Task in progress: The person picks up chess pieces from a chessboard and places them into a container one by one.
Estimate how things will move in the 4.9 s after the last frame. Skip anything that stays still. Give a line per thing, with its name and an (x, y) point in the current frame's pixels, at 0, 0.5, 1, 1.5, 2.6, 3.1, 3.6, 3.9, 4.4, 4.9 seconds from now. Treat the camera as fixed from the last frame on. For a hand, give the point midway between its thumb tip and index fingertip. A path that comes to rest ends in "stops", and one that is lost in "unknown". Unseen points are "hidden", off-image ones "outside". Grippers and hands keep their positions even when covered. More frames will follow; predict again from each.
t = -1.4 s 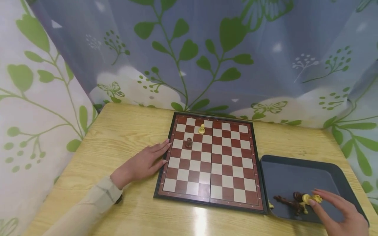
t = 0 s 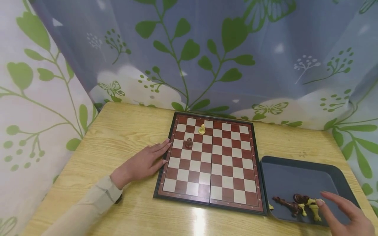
dark brown chess piece: (188, 143) (188, 143) (188, 143) (188, 143) (189, 143) (192, 140) (213, 151) (235, 162) (269, 183) (304, 201)
right hand: (316, 193) (293, 183) (243, 173) (207, 163) (188, 140) (190, 140) (211, 150) (232, 159) (266, 177) (300, 194)

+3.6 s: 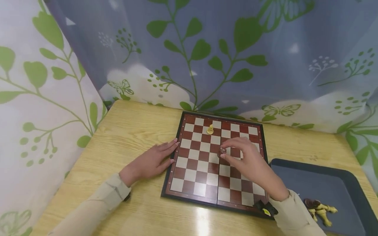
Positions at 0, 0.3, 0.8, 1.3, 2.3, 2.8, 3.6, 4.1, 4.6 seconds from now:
dark brown chess piece: (221, 152) (244, 164) (279, 187) (315, 207) (325, 209) (330, 210) (334, 211) (322, 215) (322, 215)
right hand: (220, 151) (241, 161) (276, 180) (311, 199) (323, 199) (330, 201) (337, 201) (332, 201) (325, 200)

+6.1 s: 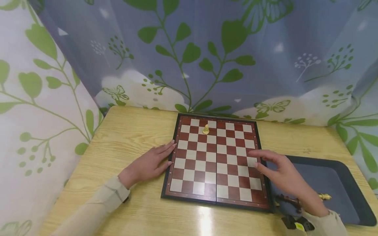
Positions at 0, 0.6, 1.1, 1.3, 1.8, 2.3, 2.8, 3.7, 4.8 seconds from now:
cream chess bishop: (206, 130) (206, 130) (205, 131) (206, 132) (216, 132) (245, 147) (259, 156) (290, 173) (321, 195)
right hand: (247, 156) (213, 128) (204, 129) (205, 131) (215, 130) (243, 143) (257, 151) (288, 168) (321, 187)

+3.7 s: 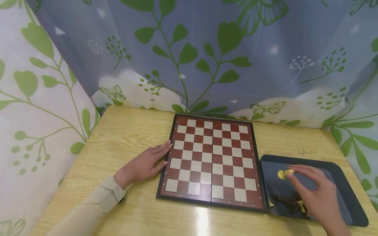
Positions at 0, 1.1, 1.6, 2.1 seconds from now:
cream chess bishop: (285, 174) (315, 195) (318, 199) (319, 203)
right hand: (282, 168) (315, 188) (318, 192) (321, 195)

